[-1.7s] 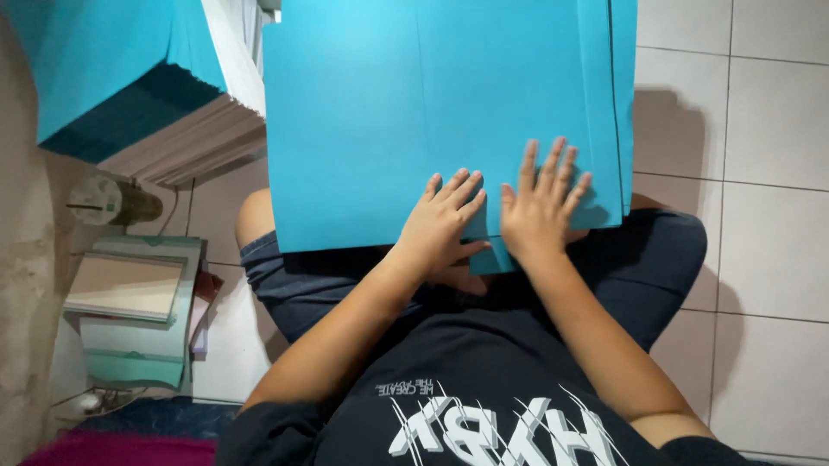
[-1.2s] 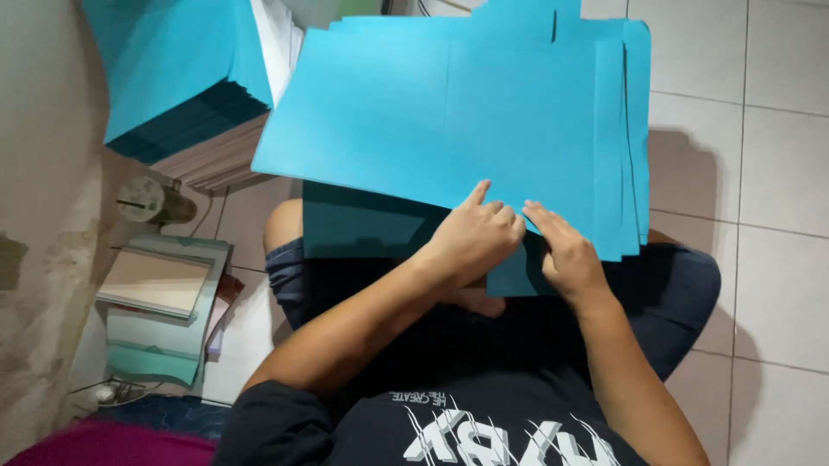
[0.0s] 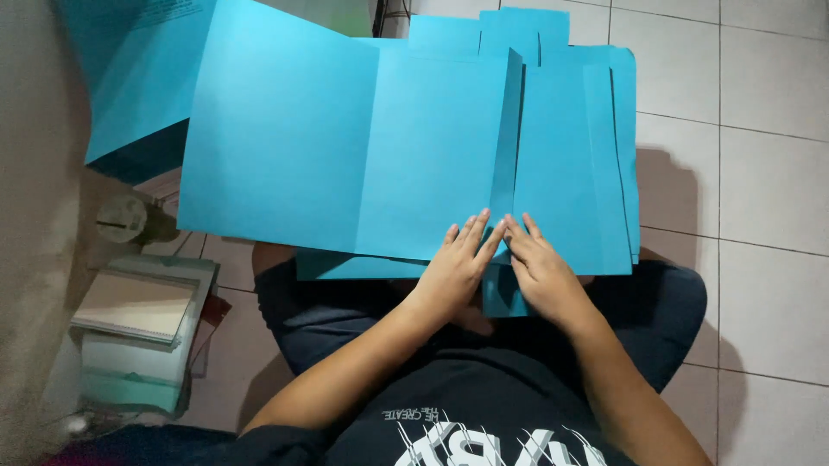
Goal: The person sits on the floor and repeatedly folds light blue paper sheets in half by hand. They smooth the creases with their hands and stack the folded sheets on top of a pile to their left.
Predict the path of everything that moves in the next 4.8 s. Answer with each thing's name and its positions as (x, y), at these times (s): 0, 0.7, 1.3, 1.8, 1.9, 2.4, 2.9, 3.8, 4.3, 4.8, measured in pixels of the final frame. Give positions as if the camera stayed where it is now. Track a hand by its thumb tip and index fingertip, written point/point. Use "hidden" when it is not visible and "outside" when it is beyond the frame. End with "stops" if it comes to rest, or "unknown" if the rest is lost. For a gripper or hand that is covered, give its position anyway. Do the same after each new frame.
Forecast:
light blue paper folder sheet: (365, 149) (366, 153) (366, 151) (381, 177) (431, 196) (460, 160) (449, 169) (458, 173) (456, 174) (449, 177)
left hand: (476, 271)/(511, 220) (474, 272)/(493, 234) (477, 268)/(493, 235) (472, 289)/(506, 278) (463, 339)/(499, 337) (339, 145)/(339, 139) (460, 234)/(439, 183) (417, 163)/(391, 126) (447, 177)/(441, 133) (381, 177)/(354, 142)
right hand: (512, 256)/(497, 232) (492, 184)/(504, 146) (491, 104)/(507, 71) (583, 197)/(590, 157) (594, 205)/(598, 169) (566, 167)/(589, 134) (538, 170)/(560, 142) (507, 134)/(524, 99) (446, 161)/(459, 120) (519, 158)/(537, 126)

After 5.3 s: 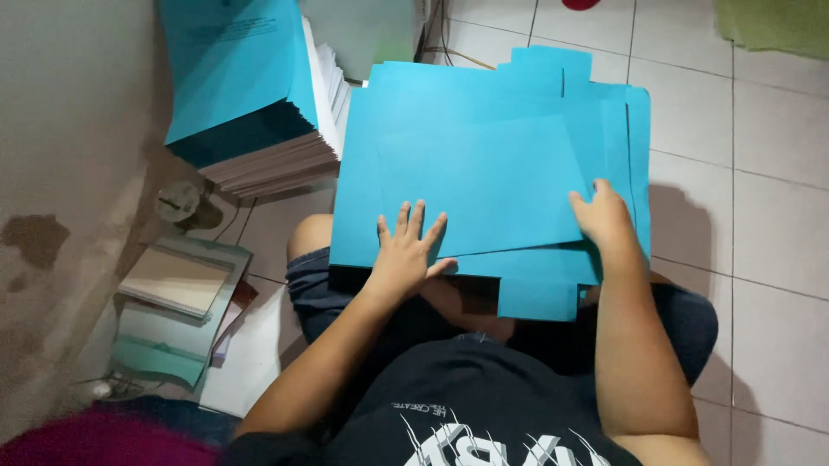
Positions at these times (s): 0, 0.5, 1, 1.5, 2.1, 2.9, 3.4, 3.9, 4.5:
light blue paper folder sheet: (479, 185) (537, 146) (439, 80) (228, 46) (227, 59) (237, 88) stops
light blue paper folder sheet: (499, 264) (499, 264) (499, 264) (499, 264) (499, 264) (499, 264) (491, 183) (487, 190) (481, 178)
left hand: (454, 263)/(445, 217) (449, 283)/(420, 227) (337, 229)/(343, 212) (172, 98)/(106, 68) (197, 128)/(179, 116) (321, 179)/(321, 162) (503, 300)/(520, 257) (498, 306)/(516, 249) (496, 299)/(518, 249)
right hand: (570, 197)/(596, 185) (601, 208)/(644, 140) (480, 179)/(506, 123) (322, 76)/(303, 33) (309, 81)/(297, 61) unknown

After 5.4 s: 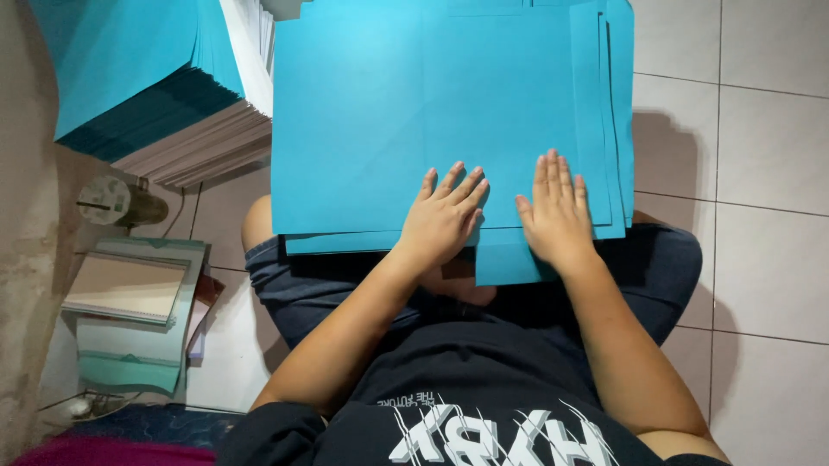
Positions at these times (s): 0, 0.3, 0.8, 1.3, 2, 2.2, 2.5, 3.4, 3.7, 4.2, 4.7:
light blue paper folder sheet: (434, 123) (432, 120) (434, 94) (409, 138) (456, 144) (443, 145) (429, 150) (332, 124) (334, 124) (335, 122) (335, 133)
left hand: (483, 212)/(489, 181) (494, 230)/(488, 187) (490, 207)/(506, 185) (417, 232)/(427, 199) (322, 214)/(298, 194) (288, 214)/(251, 208) (252, 206)/(243, 207) (462, 203)/(450, 161) (470, 213)/(462, 168) (474, 203)/(461, 157) (480, 210)/(457, 158)
right hand: (514, 201)/(537, 162) (510, 192)/(539, 154) (548, 201)/(575, 174) (569, 202)/(579, 169) (616, 203)/(621, 171) (601, 201)/(614, 166) (585, 191)/(598, 156) (479, 202)/(470, 172) (464, 105)/(473, 67) (470, 157)/(476, 116) (456, 67)/(469, 32)

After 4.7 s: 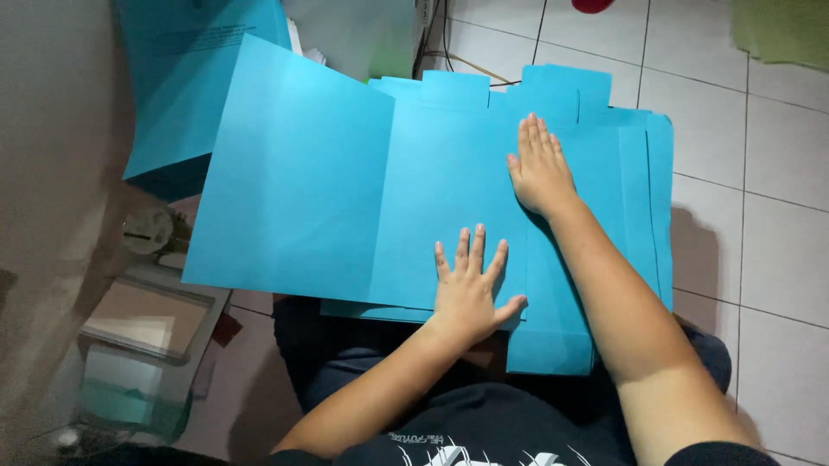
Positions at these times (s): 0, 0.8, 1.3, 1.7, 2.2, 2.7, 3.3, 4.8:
light blue paper folder sheet: (382, 197) (387, 205) (513, 303) (523, 230) (500, 222) (500, 226) (503, 223) (501, 214)
left hand: (524, 299)/(505, 243) (525, 367)/(523, 292) outside (363, 212)/(378, 214) (490, 270)/(465, 211) (447, 207)/(414, 170) (463, 214)/(450, 173) (445, 183)/(437, 154)
right hand: (508, 156)/(523, 126) (594, 252)/(587, 232) (613, 239)/(621, 218) (628, 235)/(638, 215) (549, 234)/(560, 200) (533, 174)/(552, 140) (477, 219)/(479, 179) (483, 172)/(485, 141)

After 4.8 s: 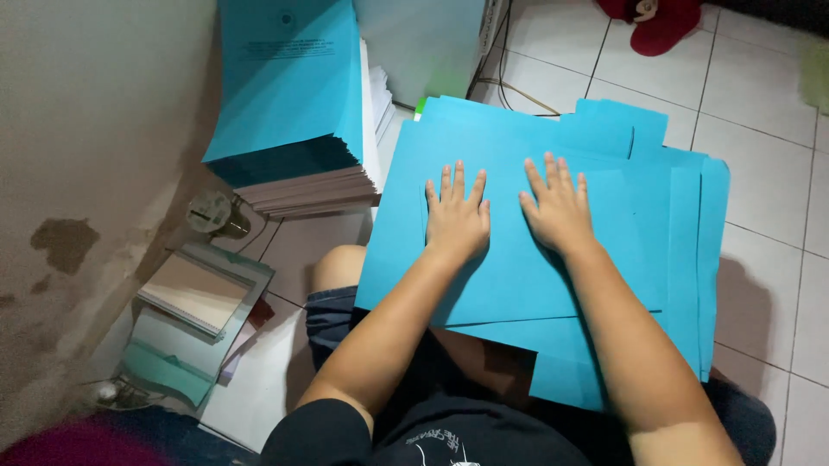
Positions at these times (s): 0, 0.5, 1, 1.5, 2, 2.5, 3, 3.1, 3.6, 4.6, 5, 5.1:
light blue paper folder sheet: (538, 239) (540, 249) (536, 253) (644, 265) (621, 210) (453, 153) (254, 74) (258, 77) (267, 81) (288, 87) stops
left hand: (487, 202)/(482, 174) (503, 247)/(499, 211) (509, 328)/(512, 284) (472, 313)/(498, 297) (471, 288)/(477, 270) (366, 232)/(349, 194) (238, 158)/(202, 114) (240, 157)/(212, 123) (244, 146)/(217, 125) (562, 381)/(589, 333) (539, 409)/(584, 350) (539, 421)/(581, 357)
right hand: (524, 197)/(530, 168) (605, 267)/(637, 242) (633, 271)/(670, 254) (814, 324)/(794, 278) (614, 312)/(611, 304) (543, 248)/(555, 215) (326, 90)/(326, 63) (331, 98)/(335, 71) (315, 136)/(342, 106) (590, 376)/(594, 333) (582, 406)/(598, 342) (584, 406)/(596, 342)

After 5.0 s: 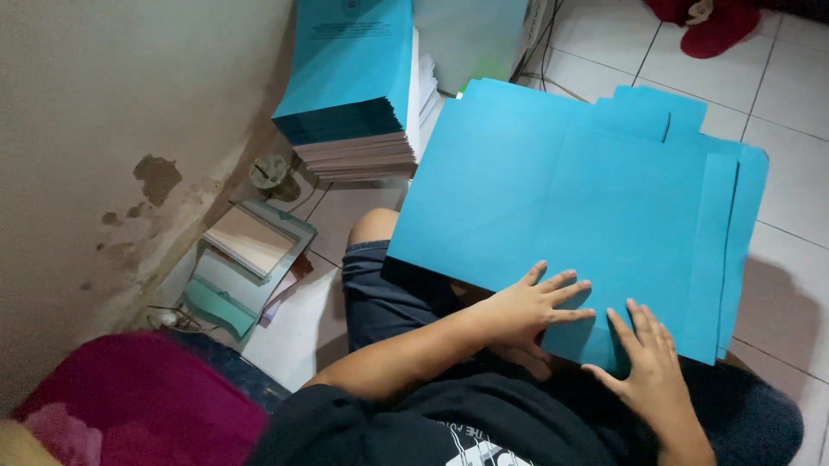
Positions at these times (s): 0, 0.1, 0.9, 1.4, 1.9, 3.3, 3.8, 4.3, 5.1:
left hand: (547, 367)/(594, 311) (545, 376)/(591, 319) (547, 359)/(593, 316) (545, 358)/(593, 316) (546, 354)/(589, 317) (535, 338)/(573, 297) (553, 320)/(567, 314) (558, 317)/(551, 312) (551, 308)/(580, 297)
right hand: (589, 372)/(610, 309) (592, 372)/(608, 310) (580, 370)/(602, 306) (579, 368)/(602, 310) (575, 368)/(601, 309) (571, 370)/(602, 310) (611, 337)/(609, 328) (602, 339)/(603, 325) (613, 315)/(637, 284)

